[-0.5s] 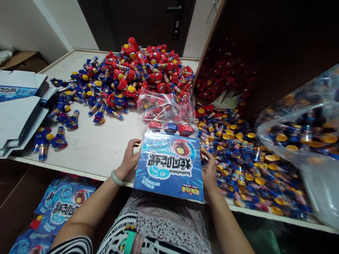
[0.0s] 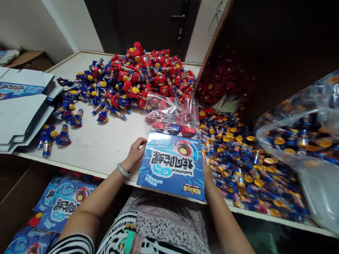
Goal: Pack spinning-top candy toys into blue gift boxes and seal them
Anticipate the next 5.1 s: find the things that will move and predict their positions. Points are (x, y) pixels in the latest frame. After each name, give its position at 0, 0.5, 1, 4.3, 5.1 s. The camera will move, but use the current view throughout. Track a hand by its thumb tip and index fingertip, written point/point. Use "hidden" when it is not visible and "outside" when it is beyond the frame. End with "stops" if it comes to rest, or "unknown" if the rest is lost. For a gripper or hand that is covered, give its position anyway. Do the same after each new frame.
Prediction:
filled blue gift box: (172, 164) (173, 162) (170, 160) (164, 173) (164, 173)
clear plastic bag: (172, 138) (174, 143) (170, 148) (162, 195) (159, 194)
left hand: (148, 145)/(148, 144) (143, 155)/(144, 155) (138, 163)/(138, 164) (110, 208)/(114, 201) (93, 236)/(108, 209)

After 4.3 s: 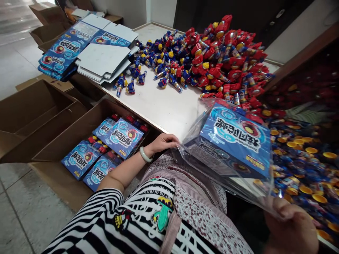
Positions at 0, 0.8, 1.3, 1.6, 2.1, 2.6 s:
clear plastic bag: (229, 154) (228, 152) (228, 149) (237, 150) (223, 149) (218, 148)
left hand: (179, 145)/(176, 145) (171, 153)/(176, 146) (180, 135)/(176, 136) (183, 145)/(181, 146) (170, 135)/(165, 134) (172, 141)/(168, 137)
right hand: (295, 208)/(280, 218) (288, 190)/(283, 206) (268, 173)/(272, 174) (178, 138)/(180, 143) unknown

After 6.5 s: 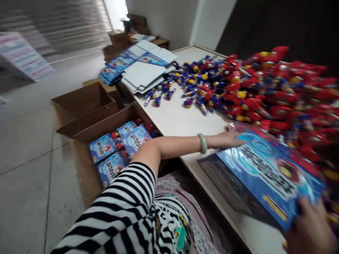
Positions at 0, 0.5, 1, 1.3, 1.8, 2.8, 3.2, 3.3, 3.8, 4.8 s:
filled blue gift box: hidden (134, 101) (120, 115) (127, 119) (124, 123) stops
clear plastic bag: hidden (138, 96) (122, 114) (128, 119) (126, 123) stops
folding gift box with teal panel: (148, 67) (148, 67) (148, 67) (148, 67) (148, 67) (130, 3) outside outside (199, 51) (243, 133)

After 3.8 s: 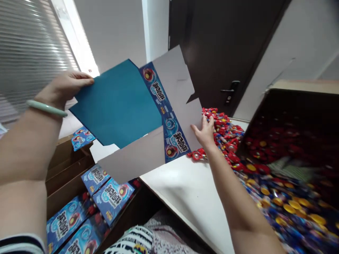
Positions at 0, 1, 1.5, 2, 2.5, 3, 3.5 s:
folding gift box with teal panel: (146, 113) (185, 158) (233, 148) (222, 200) (207, 191) (205, 185) (193, 187)
left hand: (99, 86)/(102, 86) (197, 118)/(192, 109) (216, 109)/(200, 127) (207, 176)/(223, 174) (197, 170)/(200, 166) (193, 169)/(197, 162) (181, 156)/(181, 153)
right hand: (191, 125)/(203, 114) (215, 152)/(217, 149) unknown

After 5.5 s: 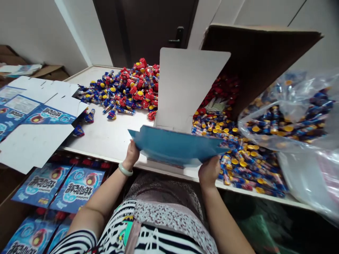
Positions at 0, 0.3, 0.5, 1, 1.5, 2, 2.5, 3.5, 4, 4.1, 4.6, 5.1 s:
folding gift box with teal panel: (175, 134) (176, 136) (175, 129) (172, 130) (172, 135) (172, 140) (177, 145) stops
bunch of red and blue spinning-top toys: hidden hidden hidden hidden hidden hidden (110, 98) (122, 97) (121, 103) (122, 108) (120, 118) (121, 125)
left hand: (138, 135)/(145, 141) (155, 137)/(156, 139) (151, 132)/(151, 131) (154, 134)/(151, 126) (156, 139)/(159, 133) (161, 140)/(161, 138) (138, 110)/(141, 110) (119, 86)/(114, 86) unknown
right hand: (210, 154)/(195, 152) (201, 146)/(181, 147) (198, 138)/(193, 130) (188, 124)/(188, 116) (176, 128)/(175, 126) (166, 135)/(166, 129) (151, 118)/(151, 120) (121, 83)/(127, 76) (125, 98)/(122, 95) (124, 102)/(123, 98) (128, 105)/(125, 107) (135, 121)/(130, 119)

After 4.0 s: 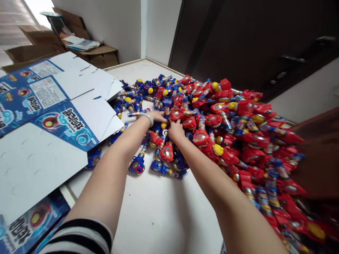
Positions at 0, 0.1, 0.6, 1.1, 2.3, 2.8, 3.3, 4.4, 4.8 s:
bunch of red and blue spinning-top toys: (165, 141) (164, 152) (160, 203) outside hidden hidden hidden hidden hidden
red spinning-top candy toy: hidden hidden hidden hidden (228, 196) outside outside outside outside
red spinning-top candy toy: hidden hidden hidden hidden hidden (261, 250) (261, 250) (199, 152) (213, 175)
right hand: (171, 127)/(169, 119) (169, 135)/(168, 126) (177, 157)/(170, 153) (183, 205)/(173, 192) outside outside outside outside outside

